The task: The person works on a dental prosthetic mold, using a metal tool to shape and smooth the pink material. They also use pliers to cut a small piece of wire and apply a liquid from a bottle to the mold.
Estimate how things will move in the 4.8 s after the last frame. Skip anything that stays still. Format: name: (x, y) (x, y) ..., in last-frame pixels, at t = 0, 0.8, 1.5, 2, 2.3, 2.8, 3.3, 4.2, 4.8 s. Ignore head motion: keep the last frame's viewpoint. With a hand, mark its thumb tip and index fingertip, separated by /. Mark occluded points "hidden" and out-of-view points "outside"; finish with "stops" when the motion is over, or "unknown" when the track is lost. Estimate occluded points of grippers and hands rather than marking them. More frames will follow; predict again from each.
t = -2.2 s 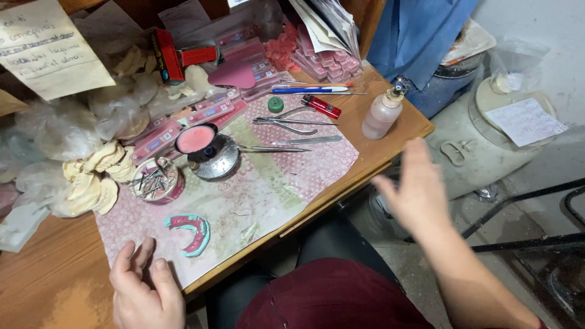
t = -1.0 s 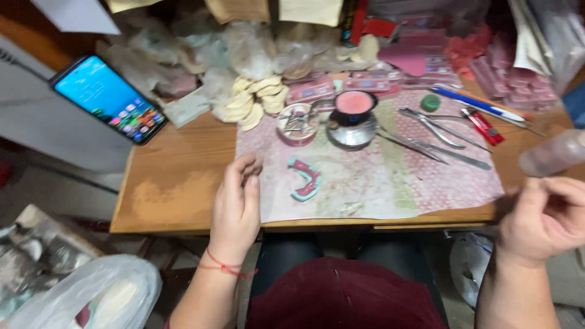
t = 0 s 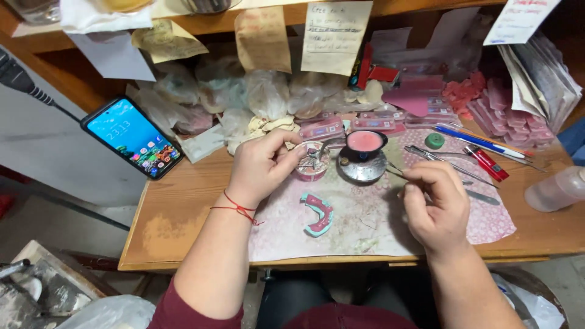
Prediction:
teal dental mold with pink wax: (321, 214) (321, 214) (321, 214) (321, 214) (321, 214) (321, 214) (321, 214) (321, 214) (316, 187)
metal wax spatula: (399, 173) (399, 173) (399, 173) (399, 173) (399, 173) (399, 173) (399, 173) (443, 206) (423, 168)
left hand: (300, 150)/(300, 143) (303, 163)/(296, 164) (297, 154)/(277, 160) (297, 156)/(279, 159) (297, 157)/(279, 159) (303, 159)/(290, 167) (306, 168)/(304, 169) (321, 249)/(303, 187) (322, 217)/(297, 163)
right hand: (410, 183)/(405, 173) (405, 182)/(394, 184) (408, 187)/(397, 186) (408, 187)/(397, 186) (409, 186)/(398, 185) (451, 171)/(443, 168) (427, 189)/(437, 188) (416, 199)/(421, 189) (416, 161)/(401, 157)

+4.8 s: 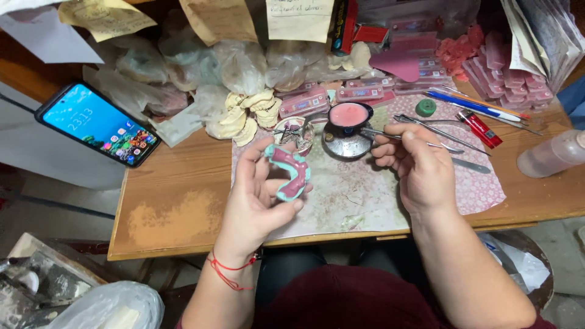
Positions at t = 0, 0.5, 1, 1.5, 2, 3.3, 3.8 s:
teal dental mold with pink wax: (294, 171) (318, 159) (319, 167) (315, 167) stops
metal wax spatula: (411, 141) (413, 133) (402, 129) (395, 130) (392, 130) (404, 128) (403, 128)
left hand: (302, 203)/(273, 146) (322, 193)/(305, 127) (322, 201)/(308, 131) (321, 198)/(308, 132) stops

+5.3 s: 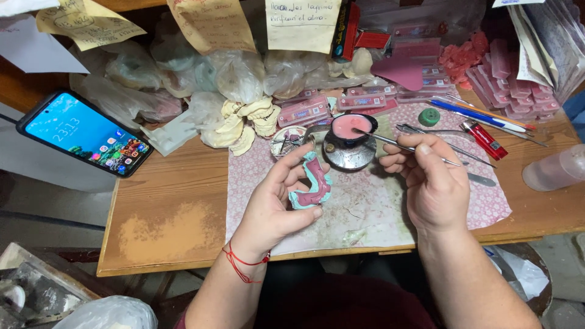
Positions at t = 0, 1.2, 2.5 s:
metal wax spatula: (408, 148) (386, 187) (391, 185)
left hand: (321, 212)/(310, 148) (326, 220)/(316, 153) (325, 219)/(321, 156)
right hand: (419, 149)/(404, 141) (399, 187)/(385, 185) (400, 184)/(387, 182)

